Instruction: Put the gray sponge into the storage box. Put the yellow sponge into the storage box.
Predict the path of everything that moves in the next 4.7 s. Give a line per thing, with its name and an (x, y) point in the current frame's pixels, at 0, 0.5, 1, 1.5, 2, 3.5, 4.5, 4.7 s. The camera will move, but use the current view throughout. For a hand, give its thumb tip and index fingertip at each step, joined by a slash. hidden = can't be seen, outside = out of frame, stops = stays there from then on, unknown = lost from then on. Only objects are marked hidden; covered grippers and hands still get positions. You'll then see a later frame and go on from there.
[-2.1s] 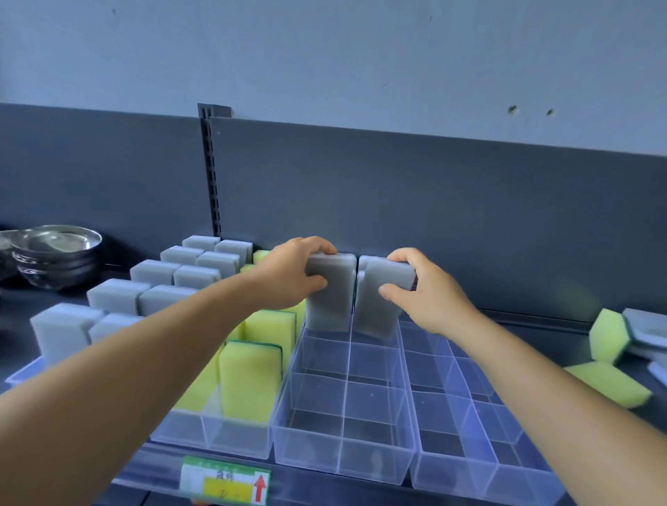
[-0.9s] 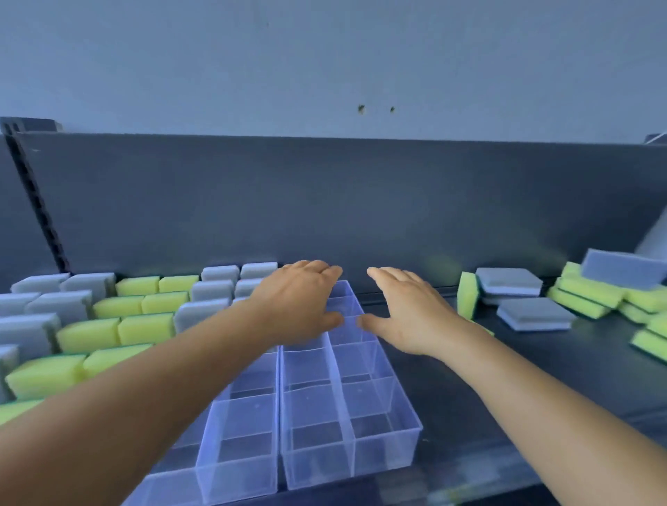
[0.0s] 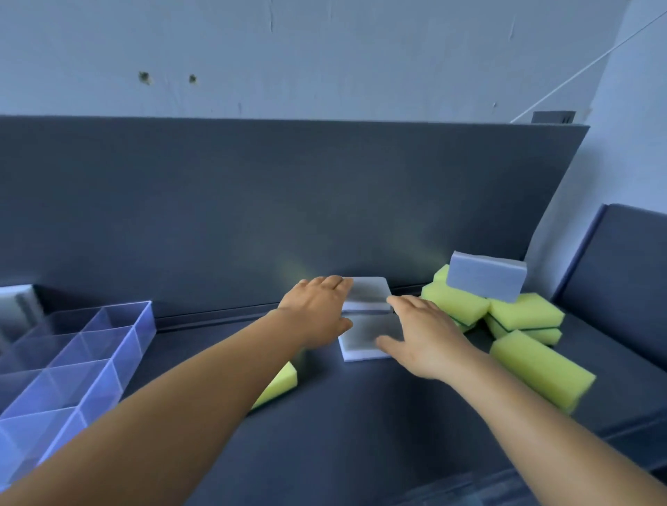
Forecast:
gray sponge: (366, 291) (360, 295) (312, 275) (124, 323) outside outside stops
gray sponge: (367, 336) (366, 337) (366, 300) (185, 324) outside outside stops
yellow sponge: (275, 384) (275, 384) (275, 384) (275, 384) (275, 384) (275, 384) (266, 375) (259, 373)
yellow sponge: (276, 325) (276, 325) (276, 325) (276, 325) (276, 325) (276, 325) (282, 326) (291, 324)
left hand: (352, 312)/(352, 271) (347, 310)/(336, 287) (311, 279)/(306, 234) (99, 323)/(103, 269) outside outside (267, 376)/(251, 361) (261, 380)/(244, 361)
right hand: (374, 333)/(388, 292) (370, 330)/(402, 304) (371, 288)/(363, 251) (185, 300)/(172, 260) outside outside (285, 330)/(270, 300) (277, 319)/(281, 323)

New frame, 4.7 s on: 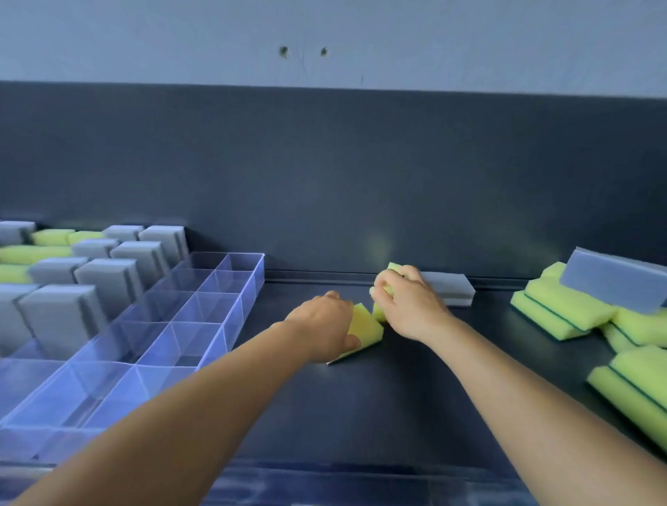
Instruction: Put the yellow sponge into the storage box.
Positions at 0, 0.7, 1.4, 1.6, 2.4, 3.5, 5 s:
yellow sponge: (354, 332) (320, 287) (195, 225) (191, 233) (194, 257) hidden (203, 247)
yellow sponge: (388, 293) (371, 271) (248, 229) (245, 236) (243, 262) (242, 253) (242, 253)
yellow sponge: (643, 373) (643, 373) (643, 373) (643, 373) (643, 373) (643, 373) (372, 286)
yellow sponge: (626, 405) (626, 405) (626, 405) (626, 405) (626, 405) (626, 405) (417, 280)
left hand: (358, 338)/(341, 319) (319, 281)/(338, 239) (186, 216)/(206, 191) (184, 221)/(204, 203) (193, 241)/(205, 234) (505, 305)/(510, 257) (385, 269)/(374, 249)
right hand: (376, 286)/(377, 292) (374, 259)/(374, 235) (245, 219)/(243, 198) (241, 225)/(237, 206) (233, 244)/(239, 228) (521, 305)/(542, 258) (413, 257)/(422, 207)

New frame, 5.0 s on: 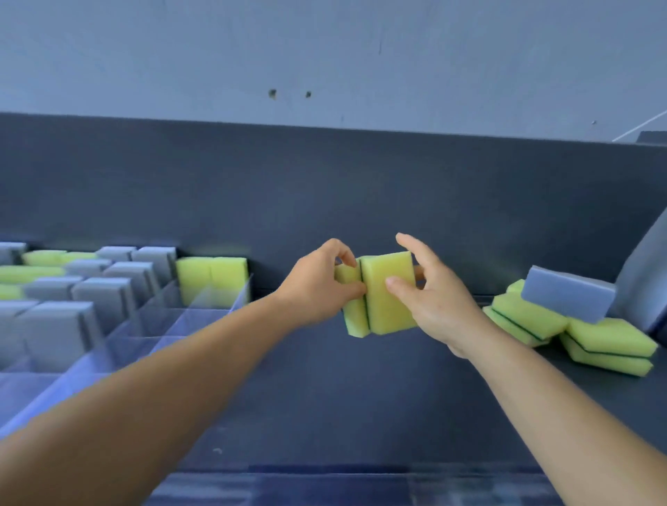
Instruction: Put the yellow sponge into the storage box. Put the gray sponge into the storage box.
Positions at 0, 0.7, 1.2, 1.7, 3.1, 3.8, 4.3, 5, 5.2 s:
gray sponge: (419, 305) (419, 305) (419, 305) (419, 305) (419, 305) (435, 313) (385, 298) (49, 323) outside
gray sponge: (568, 293) hidden hidden hidden (560, 287) (535, 271) (440, 268) (83, 305) outside
yellow sponge: (352, 299) (144, 270) (163, 285) (167, 293) hidden hidden (177, 285) stops
yellow sponge: (390, 292) (203, 271) (209, 283) (203, 294) hidden hidden (218, 293) stops
left hand: (364, 284)/(354, 267) (150, 260)/(174, 236) (159, 275)/(180, 258) (184, 287)/(190, 256) (516, 308)/(508, 277) (464, 293)/(459, 270) (419, 267)/(410, 258) (65, 275)/(79, 259) outside
right hand: (388, 273)/(395, 230) (223, 258)/(223, 236) (222, 274)/(221, 257) (207, 286)/(224, 250) (555, 303)/(565, 260) (542, 273)/(537, 249) (428, 260)/(432, 236) (77, 271)/(105, 255) outside/(25, 258)

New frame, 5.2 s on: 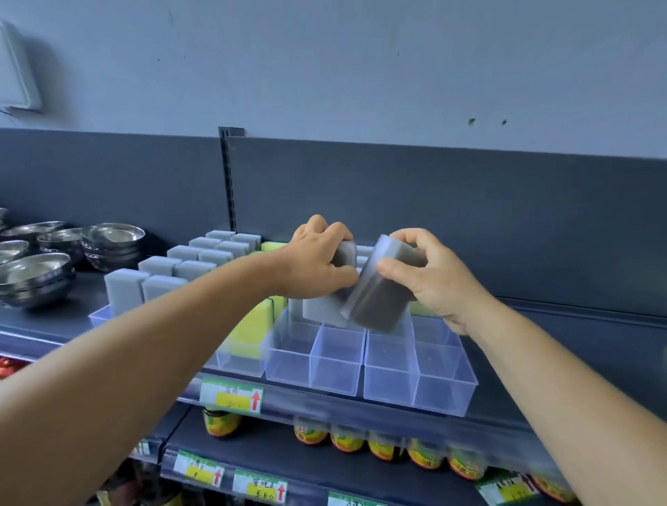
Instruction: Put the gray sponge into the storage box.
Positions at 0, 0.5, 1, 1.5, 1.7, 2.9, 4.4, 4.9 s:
gray sponge: (330, 289) (298, 308) (298, 321) (299, 326) (298, 329) hidden hidden hidden
gray sponge: (382, 284) (352, 307) (337, 321) (336, 330) (337, 332) (350, 329) stops
yellow sponge: outside outside outside outside outside outside (659, 328) (631, 309)
left hand: (352, 269)/(351, 251) (303, 290)/(317, 268) (301, 306)/(308, 294) (298, 319)/(312, 285) (295, 314)/(306, 293) (612, 330)/(592, 295) outside/(646, 291) (634, 292)/(623, 273)
right hand: (377, 262)/(384, 245) (344, 284)/(366, 279) (324, 310)/(345, 295) (333, 314)/(339, 303) (337, 313)/(340, 292) (629, 342)/(629, 306) outside outside

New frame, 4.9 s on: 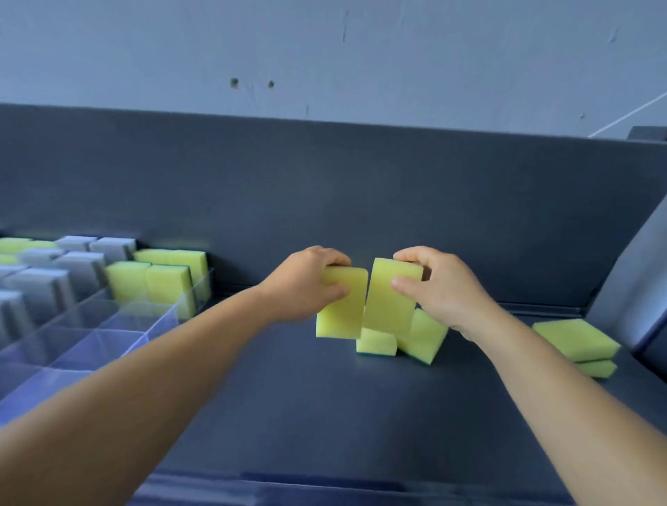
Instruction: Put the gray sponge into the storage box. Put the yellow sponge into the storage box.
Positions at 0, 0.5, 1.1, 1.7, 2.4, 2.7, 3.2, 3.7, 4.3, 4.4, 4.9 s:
yellow sponge: (342, 303) (121, 280) (56, 285) (81, 311) (89, 297) stops
yellow sponge: (393, 296) (193, 283) (132, 282) (137, 314) (143, 307) stops
yellow sponge: (377, 341) (377, 341) (377, 341) (377, 341) (377, 341) (377, 341) (377, 331) (365, 343) (180, 307) (135, 300) (43, 314)
yellow sponge: (423, 336) (423, 336) (423, 336) (423, 336) (423, 336) (422, 335) (420, 333) (405, 335) (228, 303) (183, 298) (96, 311)
left hand: (347, 283)/(351, 260) (144, 262)/(158, 237) (76, 266)/(97, 248) (92, 300)/(107, 276) (258, 302)/(265, 261) (356, 318)/(354, 282) (389, 330)/(377, 293) (377, 351)/(364, 304) (179, 284)/(200, 256) (129, 278)/(154, 250) (19, 294)/(51, 277)
right hand: (391, 279)/(391, 255) (209, 259)/(210, 238) (145, 264)/(151, 249) (133, 302)/(147, 277) (264, 300)/(288, 259) (377, 315)/(383, 280) (421, 337)/(435, 298) (405, 337)/(402, 304) (227, 282)/(232, 253) (182, 276)/(188, 246) (82, 291)/(99, 261)

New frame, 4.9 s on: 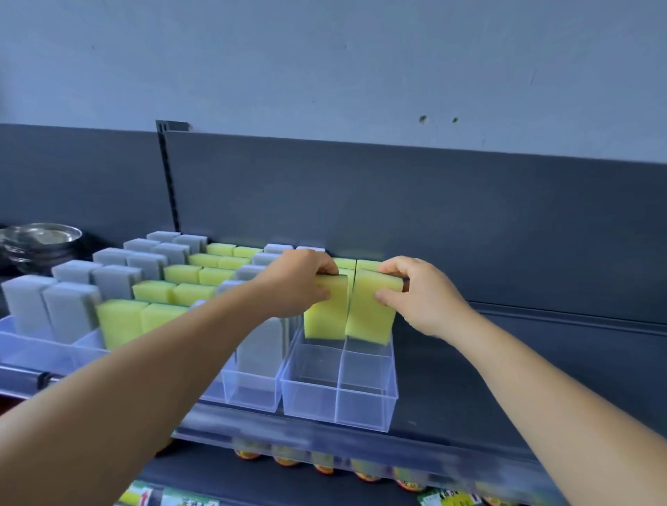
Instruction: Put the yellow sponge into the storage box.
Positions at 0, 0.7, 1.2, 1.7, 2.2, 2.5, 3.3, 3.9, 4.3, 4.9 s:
yellow sponge: (326, 307) (325, 332) (323, 328) (323, 328) (323, 328) (323, 328) (323, 328) (323, 328) (323, 328) hidden
yellow sponge: (374, 307) (368, 337) (367, 341) (367, 341) (367, 341) (367, 341) (367, 341) (367, 341) (367, 341) hidden
yellow sponge: outside outside outside outside outside outside (658, 351) (500, 322) (382, 313) (321, 335)
yellow sponge: outside outside outside outside outside outside outside (532, 333) (419, 321) (373, 336)
left hand: (327, 289)/(337, 277) (327, 328)/(330, 297) (440, 323)/(431, 282) (662, 352)/(632, 306) outside outside outside (548, 353)/(518, 280) (408, 338)/(397, 265) (324, 328)/(324, 297)
right hand: (375, 289)/(374, 266) (362, 328)/(365, 297) (452, 327)/(465, 271) (666, 357)/outside outside outside outside (554, 312)/(555, 300) (421, 298)/(416, 273) (383, 313)/(374, 291)

